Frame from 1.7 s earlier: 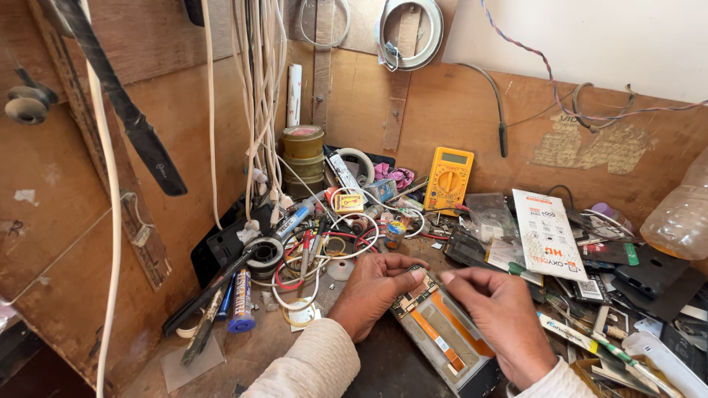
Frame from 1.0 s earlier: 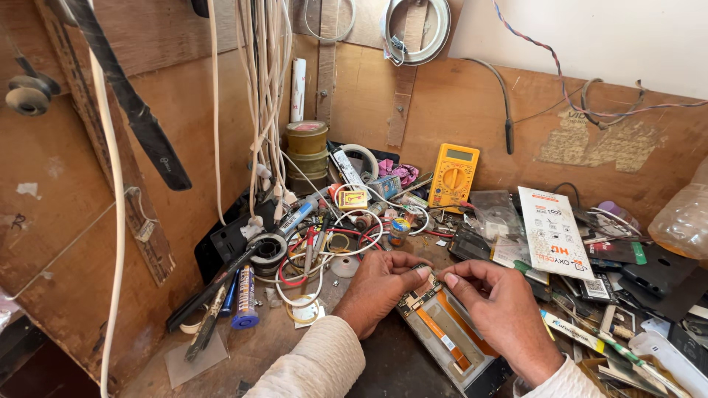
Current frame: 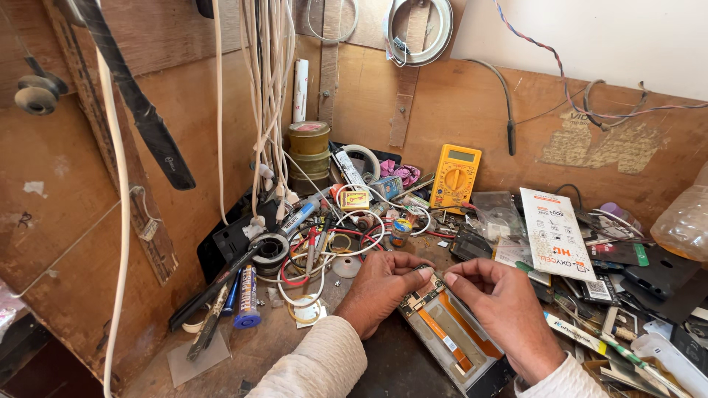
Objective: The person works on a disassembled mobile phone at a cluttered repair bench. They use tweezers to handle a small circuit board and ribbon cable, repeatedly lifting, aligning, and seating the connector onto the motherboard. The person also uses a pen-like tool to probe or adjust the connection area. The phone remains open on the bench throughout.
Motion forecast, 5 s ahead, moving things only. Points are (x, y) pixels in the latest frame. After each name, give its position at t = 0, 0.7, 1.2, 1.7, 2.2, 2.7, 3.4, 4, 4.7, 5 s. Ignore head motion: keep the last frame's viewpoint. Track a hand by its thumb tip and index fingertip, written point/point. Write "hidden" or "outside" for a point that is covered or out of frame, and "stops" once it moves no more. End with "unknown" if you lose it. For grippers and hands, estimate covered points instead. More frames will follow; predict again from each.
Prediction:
black tweezers: hidden hidden hidden (503, 288) (507, 293) (586, 297) (504, 250) (501, 269) (500, 284) (500, 285)
thin wooden matchstick: (441, 276) (439, 276) (458, 270) (465, 267) stops
right hand: (448, 277)/(448, 281) (444, 278)/(447, 285) (467, 277)/(462, 278) (537, 284)/(539, 282) (512, 298)/(529, 303) (573, 256)/(565, 244) (490, 256)/(484, 254) (475, 273)/(471, 267) (469, 281)/(465, 276) (468, 282)/(465, 277)

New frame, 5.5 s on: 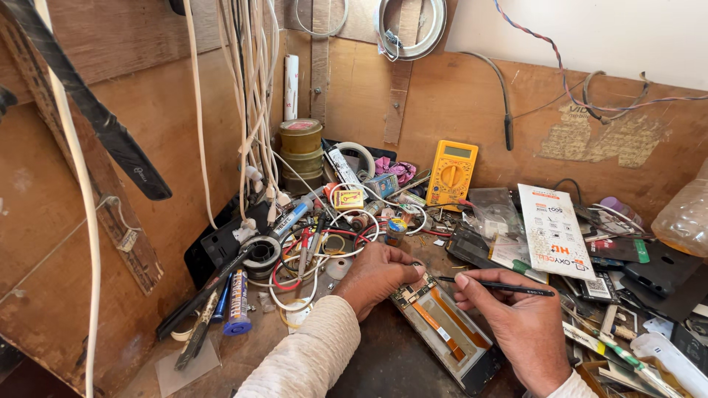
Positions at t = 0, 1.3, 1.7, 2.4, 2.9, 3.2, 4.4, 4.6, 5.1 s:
black tweezers: (497, 285) (498, 283) (499, 282) (498, 282) (498, 283) (498, 283) (506, 281) (531, 259) (462, 258)
right hand: (464, 283)/(459, 279) (466, 279)/(462, 277) (472, 278)/(465, 275) (468, 279)/(461, 278) (467, 280)/(461, 277) (466, 280)/(460, 279) (471, 279)/(467, 275) (510, 250)/(494, 258) (442, 273)/(452, 284)

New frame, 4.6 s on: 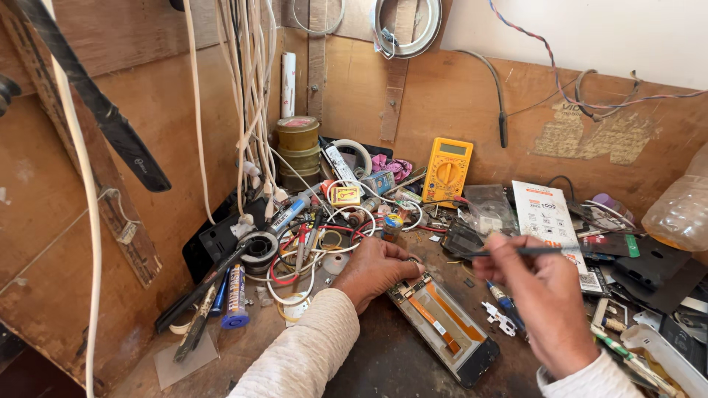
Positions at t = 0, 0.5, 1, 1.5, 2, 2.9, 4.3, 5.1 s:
black tweezers: (522, 251) (456, 252) (451, 256) stops
right hand: (501, 243)/(486, 251) (437, 267)/(446, 277) (431, 269)/(441, 284) stops

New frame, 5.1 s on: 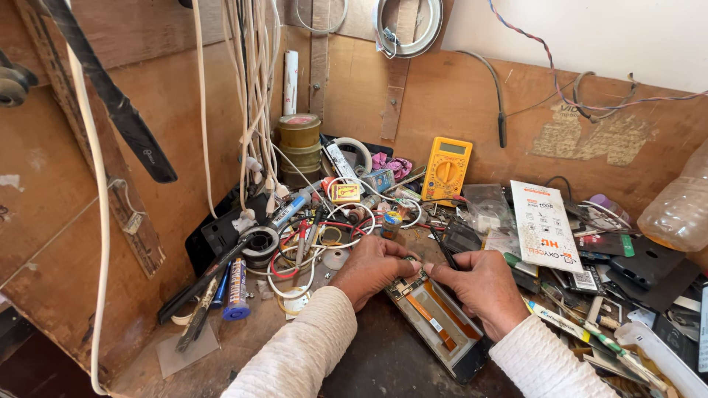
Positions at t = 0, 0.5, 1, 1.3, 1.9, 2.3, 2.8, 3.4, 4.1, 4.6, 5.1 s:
black tweezers: (447, 255) (445, 255) (448, 256) (449, 259) (449, 258) (447, 258) (476, 255) (469, 263) (440, 260) (454, 270) (454, 270)
right hand: (427, 266)/(437, 284) (429, 267)/(439, 281) (430, 268)/(437, 284) (430, 268)/(438, 286) (430, 267)/(436, 283) (429, 269)/(434, 278) (497, 255)/(492, 259) (471, 273)/(477, 261) (445, 272)/(452, 261) (560, 271)/(573, 271) (595, 315)/(599, 319)

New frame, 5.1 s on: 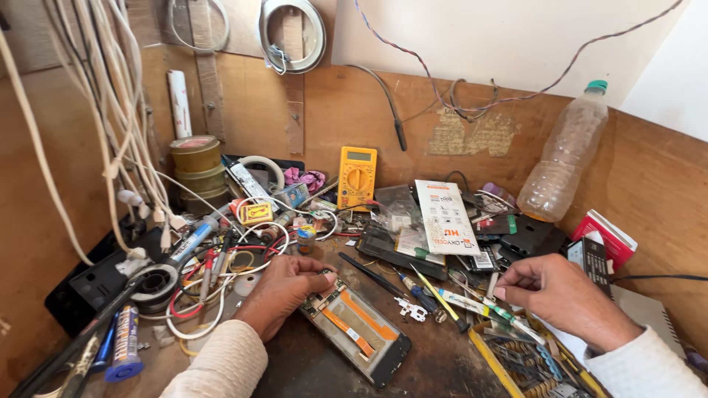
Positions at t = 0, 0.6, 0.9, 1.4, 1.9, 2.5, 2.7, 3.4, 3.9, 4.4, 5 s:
flat silver metal blade tool: (492, 284) hidden hidden hidden (449, 282) (476, 271) (477, 263) (483, 249) (477, 254) (481, 249) (488, 252)
right hand: (493, 292)/(498, 294) (471, 288)/(482, 288) (470, 281)/(485, 293) (458, 290)/(479, 299) (467, 286)/(480, 287) (484, 252)/(491, 255) (490, 244)/(495, 245) (507, 230)/(510, 226) (509, 231)/(502, 233) (520, 236)/(504, 240) (513, 223)/(499, 228)

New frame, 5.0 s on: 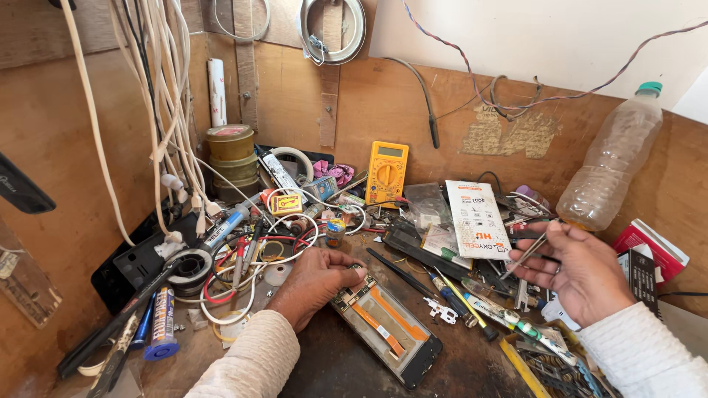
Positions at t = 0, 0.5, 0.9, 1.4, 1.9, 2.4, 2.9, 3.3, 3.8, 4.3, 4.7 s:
flat silver metal blade tool: (524, 256) (483, 269) (395, 267) (382, 271) (381, 276) (378, 275) (378, 276) (379, 276) (380, 280) (382, 275) (389, 270)
right hand: (553, 228)/(536, 232) (480, 241)/(467, 243) (396, 271)/(393, 266) (388, 277)/(390, 267) (392, 285)/(388, 274) (388, 286)/(386, 274) (390, 287)/(387, 273) (389, 287)/(386, 274) (390, 289)/(387, 276) (392, 281)/(392, 272) (394, 276)/(398, 268)

